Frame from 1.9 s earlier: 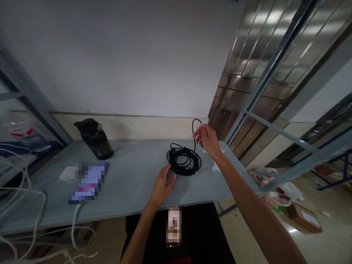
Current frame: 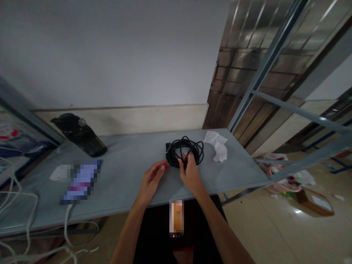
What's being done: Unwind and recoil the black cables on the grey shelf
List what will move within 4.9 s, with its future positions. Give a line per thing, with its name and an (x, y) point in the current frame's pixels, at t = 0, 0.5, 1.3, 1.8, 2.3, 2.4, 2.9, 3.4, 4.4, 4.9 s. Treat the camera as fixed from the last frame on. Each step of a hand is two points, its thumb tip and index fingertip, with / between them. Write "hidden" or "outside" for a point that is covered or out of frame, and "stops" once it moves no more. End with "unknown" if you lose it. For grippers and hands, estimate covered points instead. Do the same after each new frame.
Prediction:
black cable: (186, 149) (179, 153) (168, 159) (160, 152) (155, 153) (156, 157) (174, 179) (130, 174) (133, 173) (133, 168)
left hand: (165, 167)/(168, 162) (165, 166)/(167, 164) (154, 162)/(162, 162) (110, 168)/(116, 165) (109, 172)/(116, 168) (108, 171)/(116, 168) (109, 172)/(116, 168) (110, 171)/(116, 168) (122, 172)/(125, 166) (123, 169)/(127, 168)

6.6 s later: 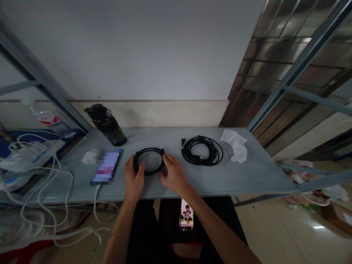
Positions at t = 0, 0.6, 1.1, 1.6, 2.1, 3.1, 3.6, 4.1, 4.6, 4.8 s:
black cable: (203, 150) (203, 150) (203, 150) (203, 150) (205, 149) (243, 138) (199, 149) (202, 147) (170, 182) (167, 187)
left hand: (143, 162)/(137, 154) (160, 169)/(164, 166) (163, 169)/(163, 165) (174, 166)/(176, 155) (173, 167)/(175, 155) (175, 170)/(173, 158) (179, 172)/(173, 158) (179, 173)/(173, 157) (134, 182)/(161, 165) (163, 181)/(161, 164)
right hand: (160, 172)/(161, 155) (163, 171)/(162, 154) (195, 163)/(195, 156) (196, 160)/(196, 156) (200, 158)/(199, 161) (264, 135)/(243, 141) (203, 149)/(195, 155) (219, 148)/(201, 159) (164, 199)/(164, 199) (162, 211)/(162, 198)

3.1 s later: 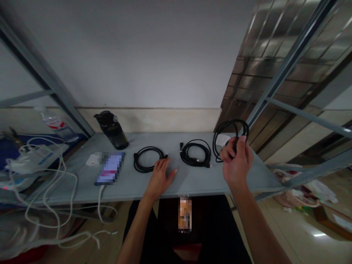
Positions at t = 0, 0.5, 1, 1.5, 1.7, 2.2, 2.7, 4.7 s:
black cable: (230, 139) (196, 149) (199, 146) (171, 178) (168, 182) (167, 193) (176, 197) (198, 184)
left hand: (175, 170)/(173, 159) (178, 172)/(173, 160) (179, 172)/(173, 158) (141, 176)/(162, 164) (165, 175)/(163, 163) (152, 182)/(155, 170) (154, 186)/(160, 180) (120, 156)/(125, 154)
right hand: (243, 136)/(230, 142) (198, 147)/(193, 154) (210, 144)/(197, 155) (167, 190)/(166, 192) (165, 202)/(164, 193) (208, 189)/(205, 187) (233, 175)/(224, 169) unknown

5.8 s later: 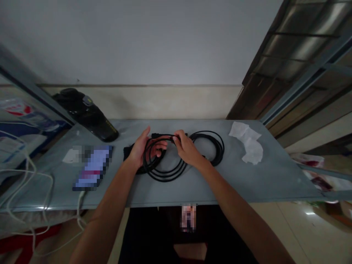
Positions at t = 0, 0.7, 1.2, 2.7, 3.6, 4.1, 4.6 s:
black cable: (166, 158) (166, 160) (167, 159) (152, 152) (163, 155) (161, 139) (137, 145)
left hand: (151, 127)/(166, 135) (164, 134)/(165, 134) (161, 134)/(165, 134) (137, 138)/(140, 129) (174, 138)/(167, 124) (175, 134)/(171, 132) (134, 145)/(130, 147)
right hand: (173, 137)/(173, 138) (170, 139)/(174, 137) (171, 137)/(171, 143) (169, 151)/(162, 145) (185, 136)/(192, 152) (164, 156)/(164, 153) (161, 161)/(154, 161)

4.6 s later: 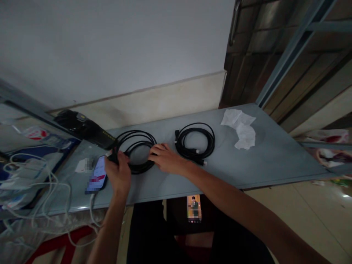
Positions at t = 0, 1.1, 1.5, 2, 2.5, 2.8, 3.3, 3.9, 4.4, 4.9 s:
black cable: (196, 142) (196, 142) (196, 142) (196, 142) (196, 142) (195, 141) (202, 135) (221, 134) (216, 135) (213, 137)
left hand: (125, 150)/(122, 152) (154, 163)/(153, 156) (148, 158)/(149, 152) (147, 158)/(148, 150) (150, 160)/(148, 151) (149, 160)/(147, 152) (148, 160)/(146, 151) (152, 161)/(148, 151) (186, 160)/(186, 152) (184, 158)/(186, 153)
right hand: (155, 161)/(149, 161) (157, 151)/(153, 150) (155, 152)/(152, 151) (159, 146)/(158, 145) (188, 158)/(190, 150) (188, 157)/(192, 152) (194, 152)/(197, 151) (215, 148)/(214, 145) (208, 149)/(209, 150) (210, 145)/(203, 147)

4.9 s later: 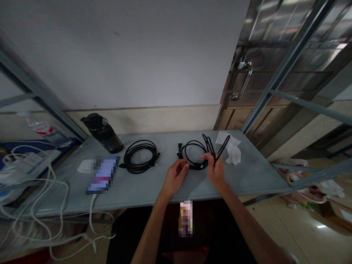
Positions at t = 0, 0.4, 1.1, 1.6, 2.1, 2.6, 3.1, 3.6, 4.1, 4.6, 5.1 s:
black cable: (212, 150) (256, 103) (193, 144) (222, 124) (224, 130) (171, 156) (177, 157) (176, 166) (180, 170) (177, 167) (160, 158)
left hand: (189, 165)/(189, 162) (187, 164)/(186, 157) (191, 169)/(189, 160) (186, 165)/(188, 164) (187, 166)/(188, 164) (184, 171)/(184, 162) (187, 173)/(185, 158) (163, 180)/(161, 173) (170, 165)/(171, 166) (175, 167)/(169, 166) (155, 165)/(150, 167)
right hand: (210, 156)/(204, 157) (260, 108)/(241, 119) (189, 142)/(192, 149) unknown

